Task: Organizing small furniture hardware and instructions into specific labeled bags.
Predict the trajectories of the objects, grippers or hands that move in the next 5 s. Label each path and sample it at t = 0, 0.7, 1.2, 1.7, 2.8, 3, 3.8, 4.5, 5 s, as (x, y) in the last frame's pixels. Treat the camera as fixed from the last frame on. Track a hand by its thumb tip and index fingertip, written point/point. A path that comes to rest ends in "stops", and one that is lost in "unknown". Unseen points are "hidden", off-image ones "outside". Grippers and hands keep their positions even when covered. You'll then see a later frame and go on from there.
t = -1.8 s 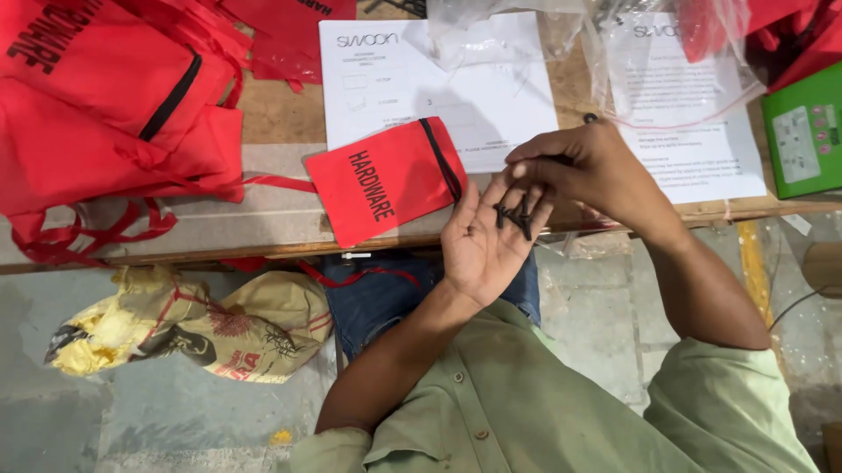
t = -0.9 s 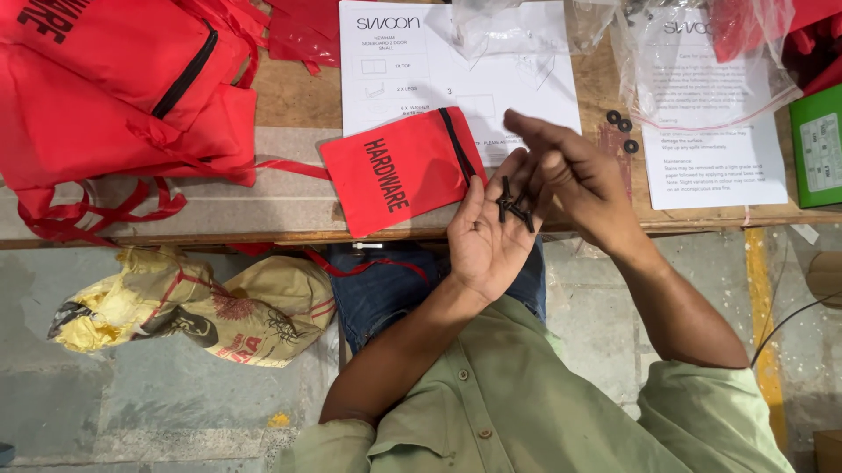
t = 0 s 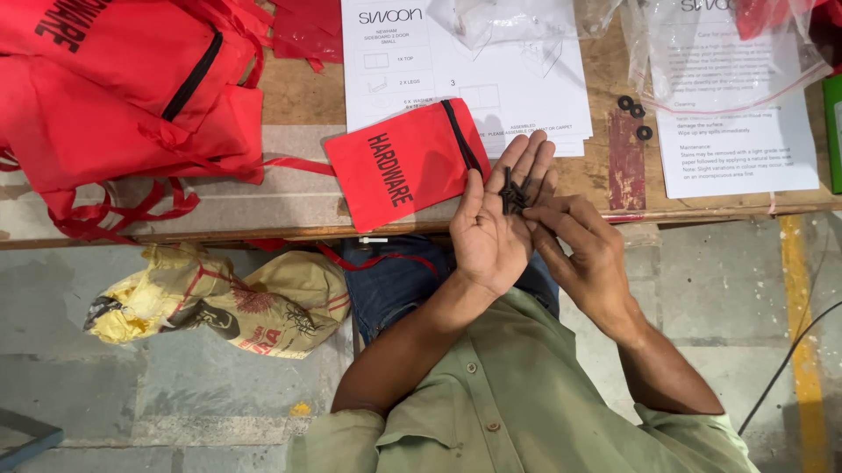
red zippered HARDWARE pouch: (408, 164) (408, 164) (408, 164) (403, 168) (403, 169) (405, 169) (432, 157) (452, 167) (494, 164)
handful of black screws: (513, 196) (572, 201) (536, 169) (520, 151) (524, 151) (525, 152) (513, 167) hidden hidden
left hand: (468, 167)/(524, 136) (537, 176)/(578, 152) (490, 147)/(453, 91) (470, 150)/(438, 136) (459, 152)/(455, 138) (452, 161)/(465, 140) (455, 164)/(483, 151) (484, 177)/(522, 171) (454, 181)/(497, 164)
right hand: (533, 232)/(531, 208) (604, 182)/(577, 163) (564, 138)/(524, 136) (545, 116)/(506, 126) (554, 117)/(513, 128) (554, 114)/(512, 127) (523, 139)/(495, 144) (555, 93)/(504, 129) (607, 94)/(487, 128)

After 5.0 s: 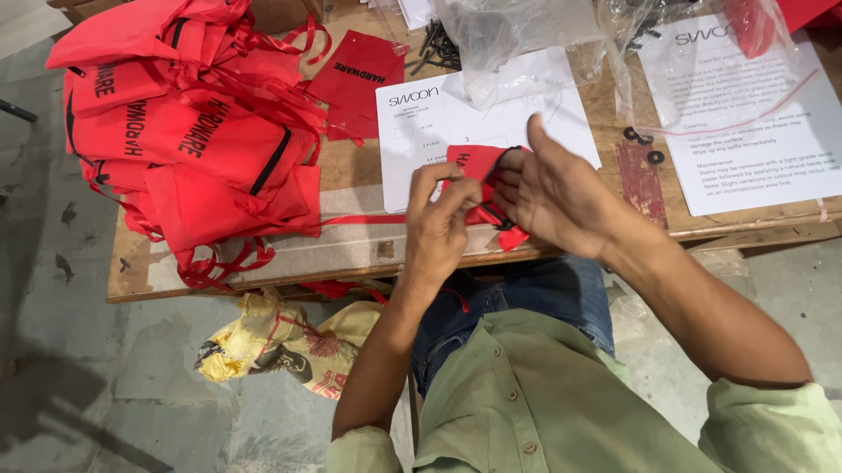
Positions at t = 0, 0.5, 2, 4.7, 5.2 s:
red zippered HARDWARE pouch: (482, 188) (482, 235) (458, 158) (443, 163) (443, 163)
left hand: (457, 208)/(481, 187) (439, 249)/(457, 232) (480, 182)/(498, 160) (494, 175)/(506, 155) (504, 173)/(516, 148)
right hand: (538, 117)/(470, 162) (519, 263)/(521, 207) outside unknown

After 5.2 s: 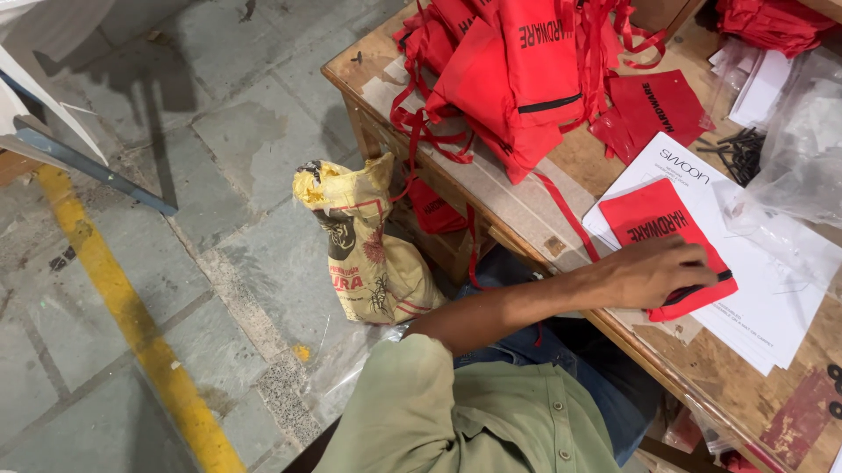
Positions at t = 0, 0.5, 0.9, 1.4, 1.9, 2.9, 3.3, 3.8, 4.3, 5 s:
handful of black washers: hidden hidden (697, 280) (693, 285) (695, 328) (715, 254) (707, 248) (694, 256) (698, 257) (698, 265)
left hand: (675, 286)/(713, 281) (709, 227)/(780, 273) (694, 226)/(749, 252) (684, 227)/(726, 272) (670, 293)/(698, 305) (690, 214)/(731, 247) (676, 207)/(725, 236) (672, 205)/(728, 237) (660, 208)/(724, 242) (661, 219)/(725, 252)

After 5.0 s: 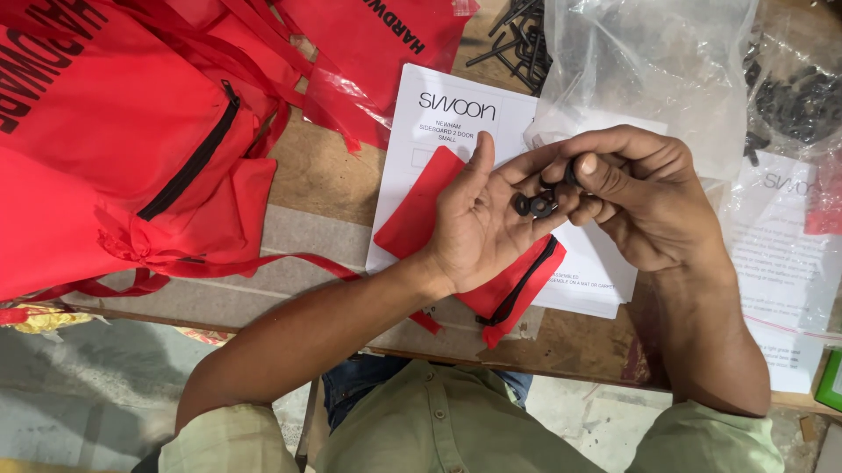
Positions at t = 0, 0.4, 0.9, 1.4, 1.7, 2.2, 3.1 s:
handful of black washers: (537, 202) (540, 195) (541, 200) (535, 196) (540, 182) stops
left hand: (475, 138)/(568, 152) (477, 136)/(576, 154) (474, 140)/(558, 161) (502, 146)/(577, 153) (551, 186)/(562, 143) (546, 184)/(567, 157) (534, 157)/(576, 139)
right hand: (591, 161)/(575, 145) (606, 154)/(594, 131) (587, 164)/(583, 136) (673, 177)/(680, 163) outside outside (589, 209)/(595, 191)

